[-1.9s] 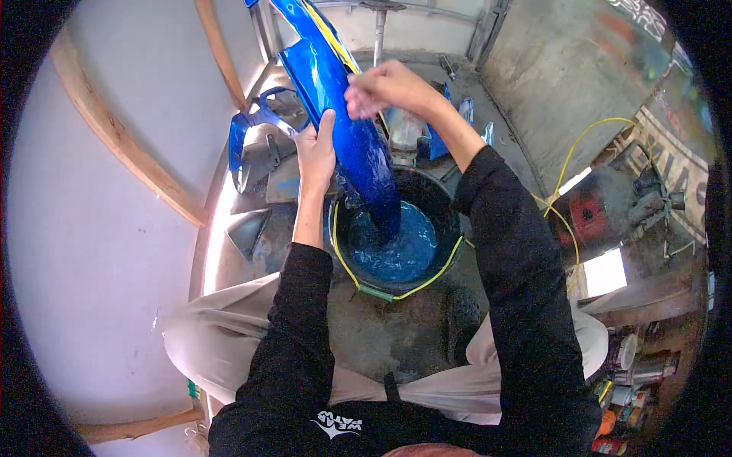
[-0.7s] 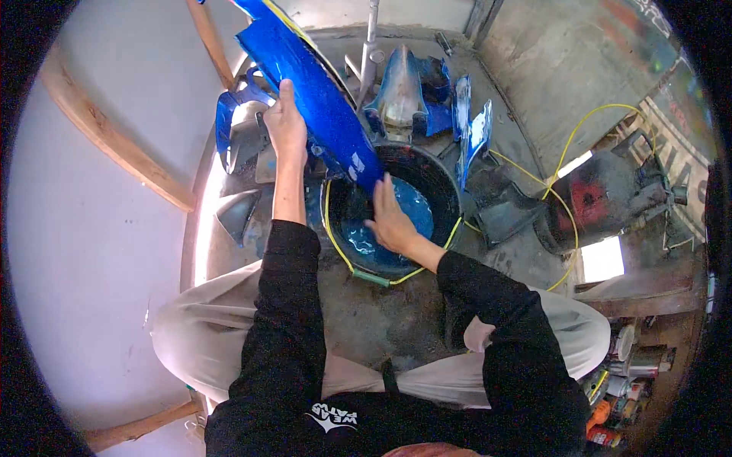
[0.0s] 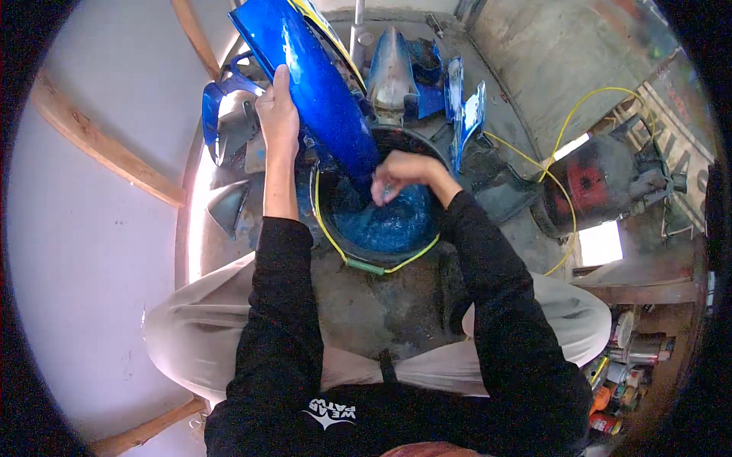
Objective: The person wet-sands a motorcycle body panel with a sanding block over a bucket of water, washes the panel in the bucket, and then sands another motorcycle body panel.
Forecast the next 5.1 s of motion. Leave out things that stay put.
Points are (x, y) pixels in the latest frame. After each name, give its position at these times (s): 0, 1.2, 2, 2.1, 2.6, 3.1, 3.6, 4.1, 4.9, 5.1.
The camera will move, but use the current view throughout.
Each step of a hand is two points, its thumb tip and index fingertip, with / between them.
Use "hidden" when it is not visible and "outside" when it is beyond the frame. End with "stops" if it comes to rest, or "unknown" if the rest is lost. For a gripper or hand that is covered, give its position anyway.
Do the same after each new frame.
long blue motorcycle side panel with yellow stripe: (316, 82) (325, 79) (311, 77) (306, 78) (300, 63) (288, 28) (304, 46) (307, 40) (302, 37) (319, 48)
left hand: (280, 64)/(302, 82) (291, 64)/(313, 87) (280, 65)/(293, 99) (275, 66)/(289, 100) (265, 44)/(287, 84) outside/(250, 26) (250, 13)/(277, 61) (284, 30)/(308, 73) (248, 11)/(283, 60) (273, 22)/(300, 73)
right hand: (371, 175)/(374, 189) (347, 83)/(354, 110) (373, 133)/(372, 130) (386, 150)/(378, 160) (395, 132)/(395, 150) (431, 145)/(409, 165) (416, 143)/(417, 135) (393, 157)/(397, 158) (430, 132)/(410, 166) (438, 127)/(445, 110)

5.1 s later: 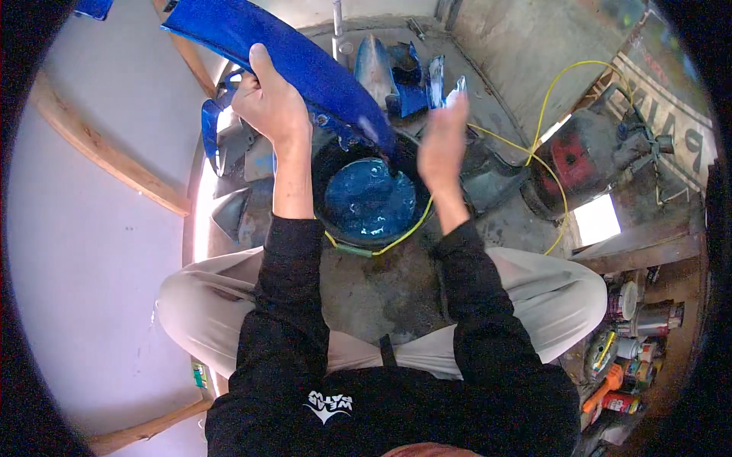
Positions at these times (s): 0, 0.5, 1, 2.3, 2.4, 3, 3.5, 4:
long blue motorcycle side panel with yellow stripe: (292, 59) (308, 77) (319, 35) (497, 84) (502, 84) (514, 110) (527, 106) (519, 110)
left hand: (253, 43)/(279, 80) (270, 52)/(288, 91) outside (345, 181)/(346, 186) (344, 181)/(344, 187) (350, 182)/(347, 182) (371, 206)/(366, 205) (365, 205)/(360, 206)
right hand: (410, 117)/(416, 102) (412, 127)/(406, 132) (421, 122)/(389, 164) (612, 65)/(608, 59) (613, 62)/(609, 57) (591, 72)/(590, 72) (593, 74)/(590, 75) (570, 75)/(568, 79)

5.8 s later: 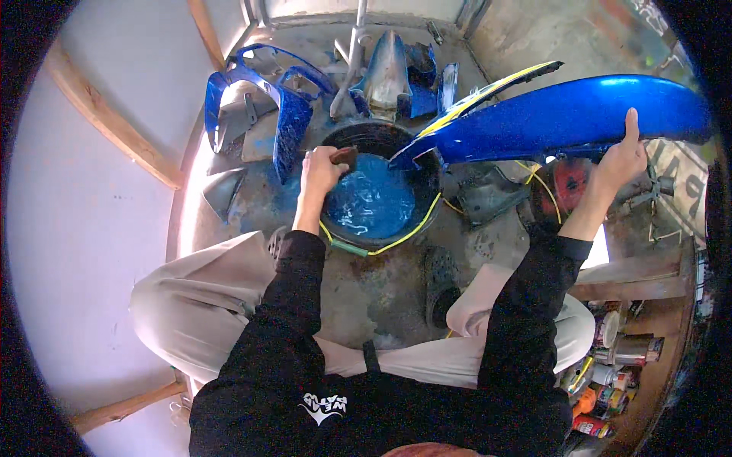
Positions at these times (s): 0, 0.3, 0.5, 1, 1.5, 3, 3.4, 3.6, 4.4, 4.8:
long blue motorcycle side panel with yellow stripe: (549, 117) (539, 118) (505, 104) (416, 150) (400, 145) (386, 165) (385, 163) (385, 164) (409, 142) (425, 159)
olive sanding block with sandpaper: (344, 157) (350, 161) (355, 146) (339, 140) (337, 124) (334, 135) (336, 136) (320, 146) (283, 130) (278, 122)
left hand: (345, 164)/(339, 152) (354, 168)/(347, 157) (353, 144)/(354, 133) (337, 134)/(336, 127) (339, 121)/(339, 122) (343, 148)/(343, 123) (339, 152)/(339, 128) (332, 153)/(324, 132) (265, 127)/(273, 122) (262, 123)/(273, 119)
right hand: (631, 106)/(621, 108) (640, 116)/(631, 117) (624, 129)/(613, 123) (514, 161)/(503, 152) (501, 162)/(486, 184) (407, 144)/(414, 159) (405, 143)/(414, 157) (400, 143)/(411, 156) (439, 124)/(445, 138) (461, 139)/(473, 154)

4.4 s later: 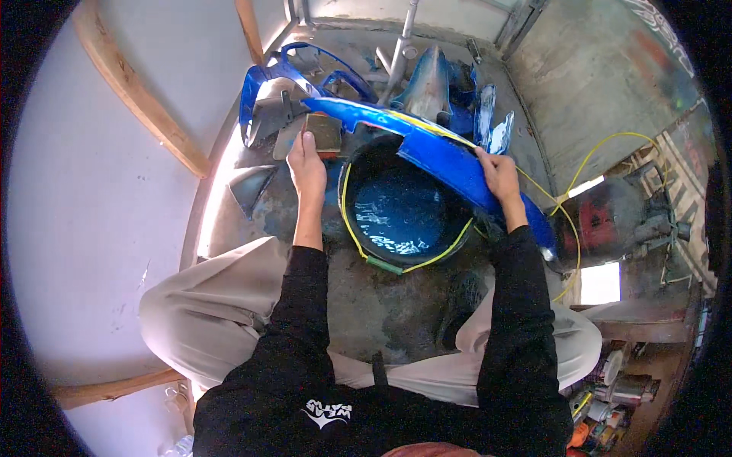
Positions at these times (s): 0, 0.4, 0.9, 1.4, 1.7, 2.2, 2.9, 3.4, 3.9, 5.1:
long blue motorcycle side panel with yellow stripe: (446, 162) (460, 181) (447, 194) (451, 195) (446, 193) (433, 192) stops
olive sanding block with sandpaper: (324, 135) (321, 127) (377, 146) (343, 137) (396, 172) (382, 173) (376, 169) (399, 175) (369, 167) (315, 145)
left hand: (306, 130)/(314, 125) (305, 125)/(315, 123) (371, 141)/(373, 140) (341, 144)/(340, 133) (400, 188)/(401, 164) (385, 184)/(387, 165) (382, 180)/(383, 162) (392, 185)/(393, 164) (369, 177)/(367, 158) (334, 156)/(329, 149)
right hand: (478, 148)/(482, 163) (497, 166)/(507, 182) (476, 169)/(483, 178) (411, 184)/(417, 156) (416, 174)/(415, 155) (423, 170)/(415, 155) (421, 170)/(414, 154) (421, 170)/(414, 155) (422, 170)/(415, 154) (401, 178)/(414, 153)

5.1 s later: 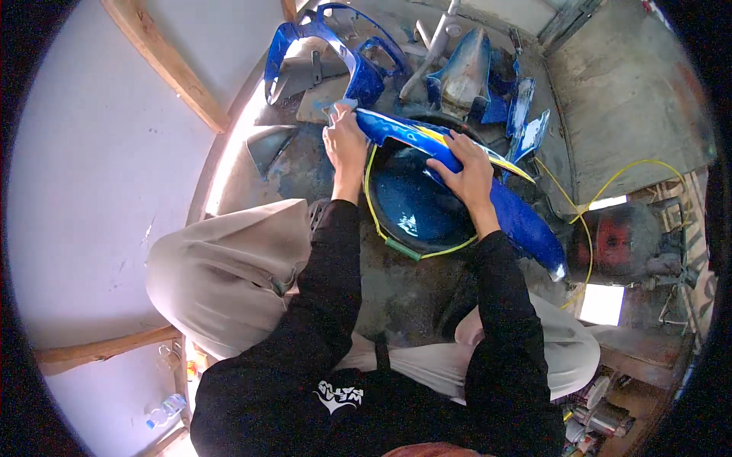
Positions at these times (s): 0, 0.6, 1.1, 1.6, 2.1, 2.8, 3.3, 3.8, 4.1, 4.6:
olive sanding block with sandpaper: (343, 111) (348, 116) (345, 114) (361, 132) (340, 111) (354, 121) (335, 106) (351, 119) (334, 104) (320, 106)
left hand: (362, 124)/(358, 116) (356, 121)/(347, 109) (361, 130)/(356, 119) (361, 124)/(351, 109) (358, 122)/(354, 118) (359, 122)/(355, 115) (355, 120)/(352, 115) (359, 122)/(353, 115) (349, 110)/(348, 108) (317, 100)/(319, 100)

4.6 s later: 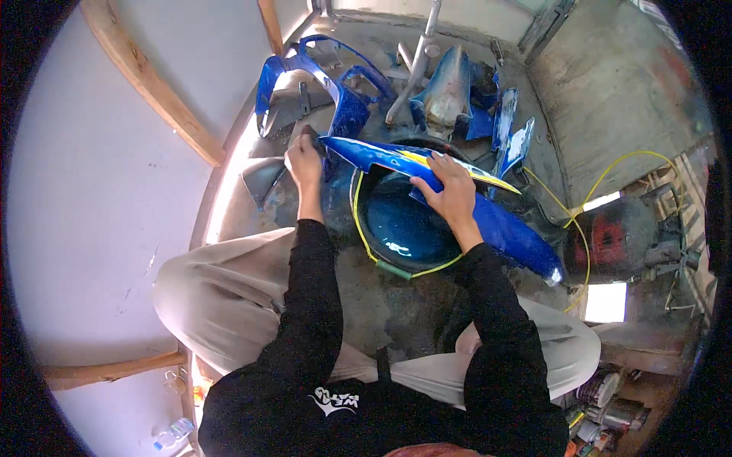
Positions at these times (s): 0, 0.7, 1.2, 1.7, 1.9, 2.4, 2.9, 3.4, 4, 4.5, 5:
olive sanding block with sandpaper: (309, 137) (317, 148) (331, 145) (337, 152) (337, 152) (329, 143) (333, 146) (337, 141) (418, 156) (406, 156) (419, 154)
left hand: (305, 132)/(307, 132) (315, 138)/(319, 139) (352, 146)/(332, 130) (336, 148)/(329, 139) (341, 152)/(331, 145) (349, 146)/(328, 135) (323, 151)/(318, 147) (355, 145)/(327, 138) (422, 165)/(416, 160) (387, 143)/(382, 133) (414, 152)/(415, 147)

